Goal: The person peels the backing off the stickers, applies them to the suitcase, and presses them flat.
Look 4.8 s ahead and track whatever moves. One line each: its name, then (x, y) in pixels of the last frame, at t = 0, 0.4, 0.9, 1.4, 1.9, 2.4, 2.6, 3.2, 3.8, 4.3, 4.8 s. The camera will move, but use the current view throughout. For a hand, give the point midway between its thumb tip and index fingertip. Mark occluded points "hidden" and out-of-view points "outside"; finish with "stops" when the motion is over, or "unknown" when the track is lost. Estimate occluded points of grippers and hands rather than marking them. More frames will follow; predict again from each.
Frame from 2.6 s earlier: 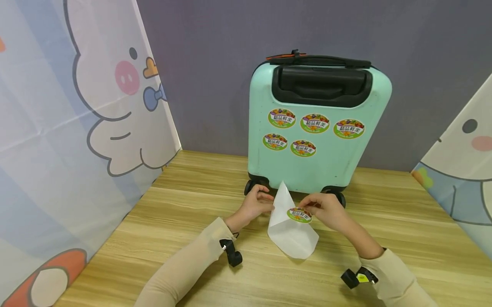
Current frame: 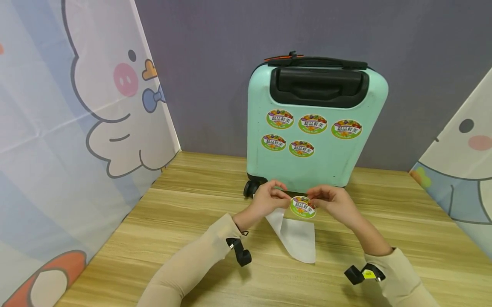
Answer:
oval fruit sticker: (303, 207) (308, 199) (314, 192) (320, 185) (324, 176) (329, 169) (330, 166) (331, 159) (331, 154) stops
left hand: (291, 198) (295, 189) (301, 182) (305, 177) (309, 173) (313, 171) (315, 170) (318, 167) stops
right hand: (312, 201) (318, 193) (324, 185) (329, 177) (335, 168) (340, 161) (340, 159) (341, 156) (340, 159) (338, 162) (337, 164)

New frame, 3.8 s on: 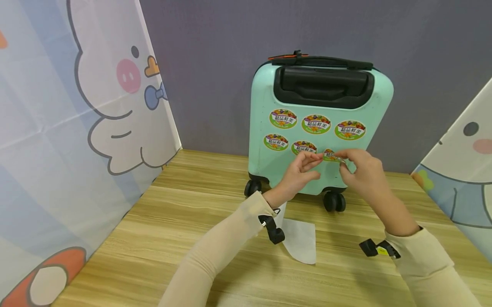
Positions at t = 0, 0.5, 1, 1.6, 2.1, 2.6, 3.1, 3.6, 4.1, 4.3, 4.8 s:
left hand: (322, 168) (323, 168) (323, 168) (322, 169) (320, 169) (320, 170) (319, 169) (314, 166) (310, 162) stops
right hand: (344, 160) (341, 163) (340, 165) (342, 166) (341, 167) (349, 161) (344, 166) (346, 163) (340, 152) (335, 151) (325, 156)

